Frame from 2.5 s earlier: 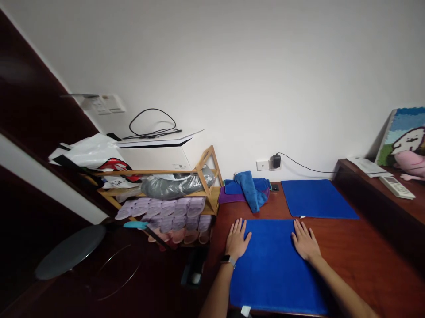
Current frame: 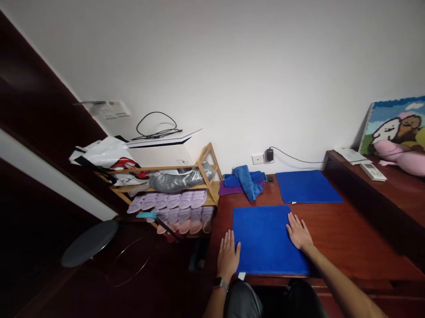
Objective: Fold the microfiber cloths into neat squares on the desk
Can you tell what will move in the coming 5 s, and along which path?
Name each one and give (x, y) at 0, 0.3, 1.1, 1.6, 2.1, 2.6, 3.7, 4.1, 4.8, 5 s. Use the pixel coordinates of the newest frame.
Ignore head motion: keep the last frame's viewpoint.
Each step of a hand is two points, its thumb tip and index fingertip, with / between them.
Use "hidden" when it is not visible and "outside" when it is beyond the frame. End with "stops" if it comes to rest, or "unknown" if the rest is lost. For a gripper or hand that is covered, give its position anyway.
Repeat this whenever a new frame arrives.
left hand: (236, 244)/(232, 231) (238, 244)/(234, 230) (289, 248)/(287, 231) (236, 259)/(233, 243) (237, 258)/(234, 242) (289, 247)/(284, 232) (261, 239)/(258, 225) (260, 232)/(255, 220) (241, 232)/(236, 220) (248, 228)/(244, 216)
right hand: (287, 225)/(288, 215) (290, 243)/(291, 230) (293, 248)/(292, 234) (293, 250)/(294, 235) (292, 255)/(294, 240) (293, 256)/(293, 241) (286, 233)/(288, 222) (286, 233)/(287, 222) (283, 221)/(285, 212) (283, 221)/(284, 212)

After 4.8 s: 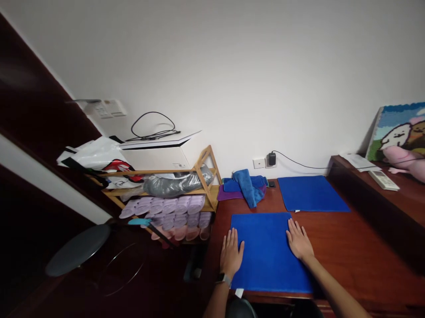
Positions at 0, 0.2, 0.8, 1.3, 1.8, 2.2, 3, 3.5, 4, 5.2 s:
dark blue microfiber cloth: (267, 251) (267, 251) (267, 251) (267, 251) (267, 251) (267, 251) (267, 251) (267, 251) (277, 273) (313, 178)
left hand: (241, 242)/(236, 228) (248, 238)/(245, 224) (254, 230)/(250, 219) (242, 230)/(237, 219) (286, 224)/(282, 213) (239, 222)/(236, 213) (239, 247)/(236, 234) (235, 292)/(237, 274) (228, 303)/(237, 299) (289, 186)/(291, 187)
right hand: (287, 230)/(289, 220) (286, 230)/(288, 220) (287, 231)/(288, 221) (283, 221)/(285, 212) (283, 224)/(284, 214) (283, 223)/(285, 213) (289, 247)/(290, 233) (309, 302)/(300, 283) unknown

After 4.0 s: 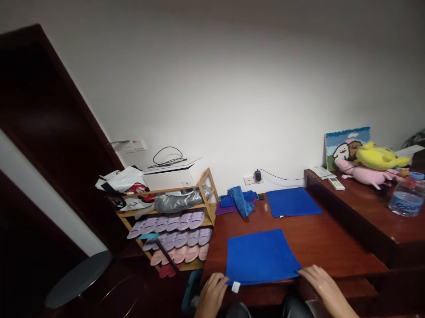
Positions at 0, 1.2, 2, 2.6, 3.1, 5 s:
dark blue microfiber cloth: (260, 256) (290, 187) (293, 200) stops
light blue stained microfiber cloth: (240, 201) (240, 201) (240, 201) (240, 202) (243, 241) (265, 229)
left hand: (224, 281)/(232, 281) (272, 195)/(273, 196) (276, 222)/(279, 219) (230, 246)/(234, 239) (225, 241)/(229, 239) (173, 229)/(173, 235)

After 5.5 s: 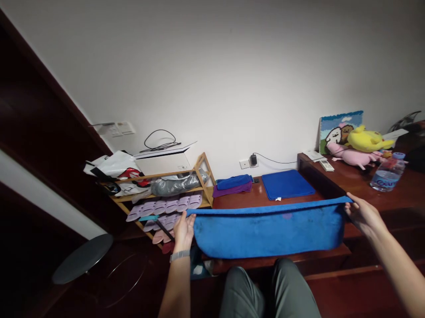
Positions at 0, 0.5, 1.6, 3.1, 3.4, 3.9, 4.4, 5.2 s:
light blue stained microfiber cloth: (269, 230) (261, 193) (265, 227) stops
left hand: (186, 212)/(185, 213) (185, 190)/(183, 190) (206, 248)/(206, 246) (221, 217)/(219, 210) stops
right hand: (343, 193)/(352, 199) (336, 170)/(340, 172) (325, 224)/(325, 224) (249, 213)/(250, 205) (292, 205)/(295, 199) (296, 203)/(299, 198) (239, 216)/(240, 208) (298, 204)/(301, 199)

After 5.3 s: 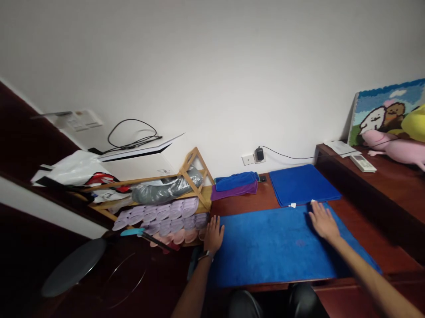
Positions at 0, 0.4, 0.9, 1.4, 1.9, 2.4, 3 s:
left hand: (223, 226)/(221, 217) (237, 251)/(237, 236) (236, 250)/(236, 235) (235, 249)/(237, 235) (227, 257)/(227, 242) (226, 260)/(226, 244) (224, 256)/(226, 244)
right hand: (307, 213)/(309, 203) (238, 246)/(237, 231) (310, 239)/(311, 226) (339, 238)/(341, 225) (269, 242)/(270, 226) (267, 253)/(267, 237) (338, 246)/(338, 230)

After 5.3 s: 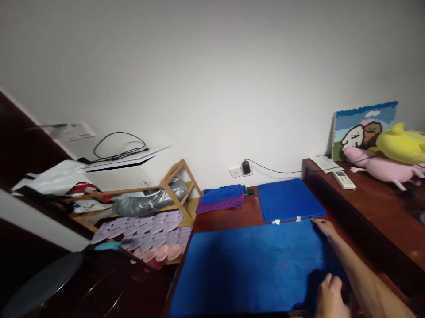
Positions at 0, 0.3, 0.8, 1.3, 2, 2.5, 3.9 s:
light blue stained microfiber cloth: (260, 268) (245, 269) (202, 288) (219, 281) (193, 293) (224, 285) (242, 279)
left hand: (351, 300)/(350, 290) (305, 287)/(298, 277) (169, 313)/(173, 309) unknown
right hand: (311, 217)/(312, 221) (292, 211)/(292, 211) (195, 228)/(197, 229) (193, 245)/(193, 241) (192, 230)/(201, 225) (257, 212)/(262, 203) (260, 254)/(262, 240)

